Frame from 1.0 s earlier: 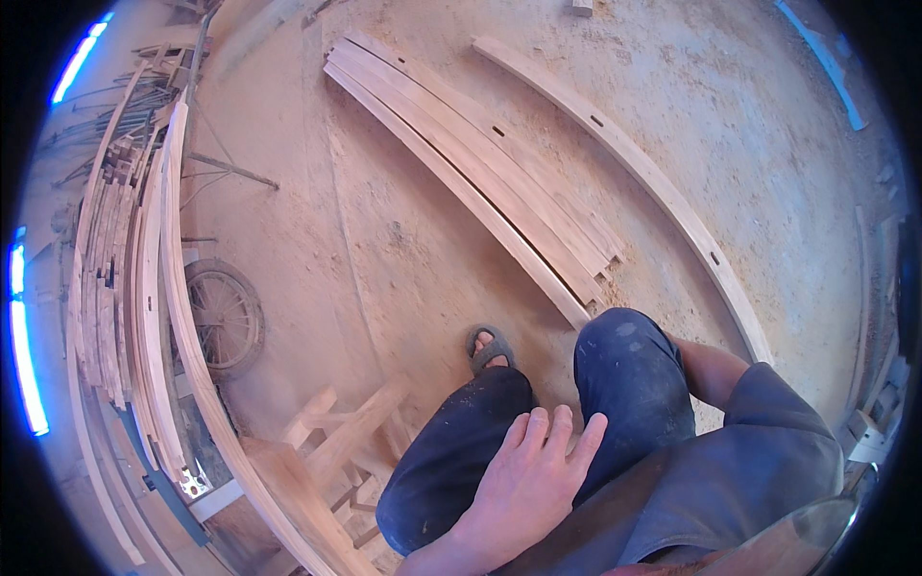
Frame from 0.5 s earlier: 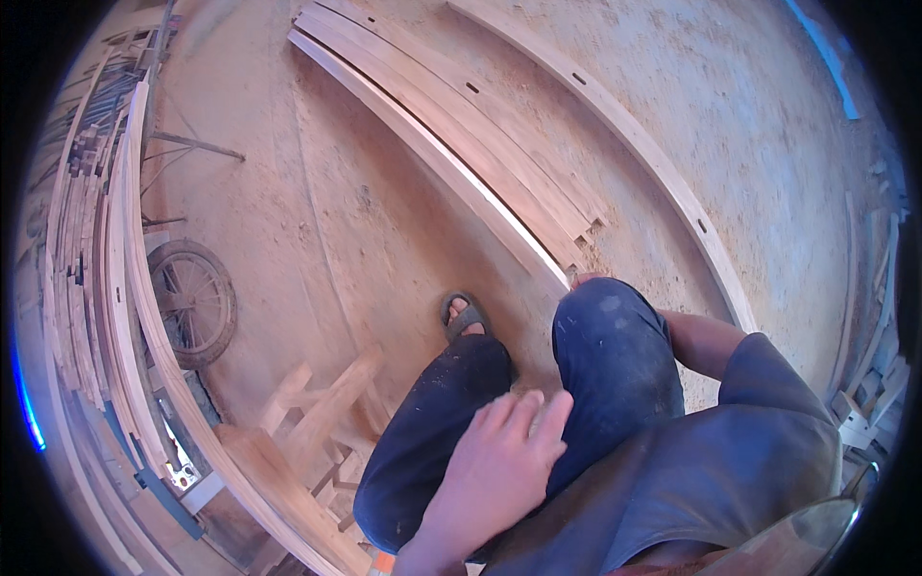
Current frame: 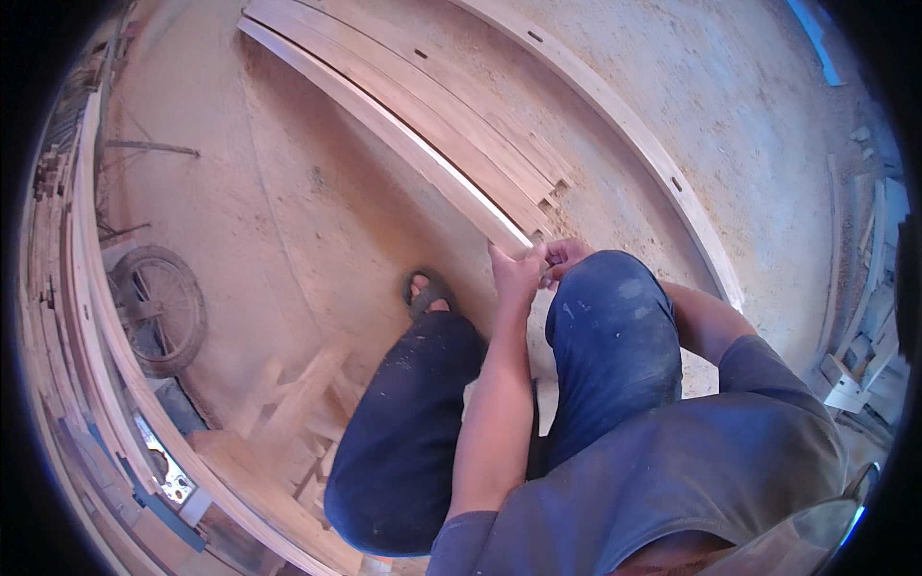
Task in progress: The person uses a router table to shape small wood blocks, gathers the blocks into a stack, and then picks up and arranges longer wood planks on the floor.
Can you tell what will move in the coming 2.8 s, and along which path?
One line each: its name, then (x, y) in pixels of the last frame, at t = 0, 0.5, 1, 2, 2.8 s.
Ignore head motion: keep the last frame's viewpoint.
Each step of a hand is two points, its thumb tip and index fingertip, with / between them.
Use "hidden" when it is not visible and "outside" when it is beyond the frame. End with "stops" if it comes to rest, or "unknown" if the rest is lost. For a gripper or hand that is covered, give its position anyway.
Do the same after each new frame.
long curved wood plank: (395, 131) (397, 136) (390, 145) (366, 154) (358, 150)
left hand: (542, 243)/(505, 230) (525, 256)/(503, 258) (510, 267)/(489, 273) (471, 274)/(496, 266) (483, 280)/(501, 289)
right hand: (545, 277)/(536, 266) (570, 246)/(565, 231) (559, 235)/(549, 228) (571, 241)/(567, 240) (561, 241)/(555, 237)

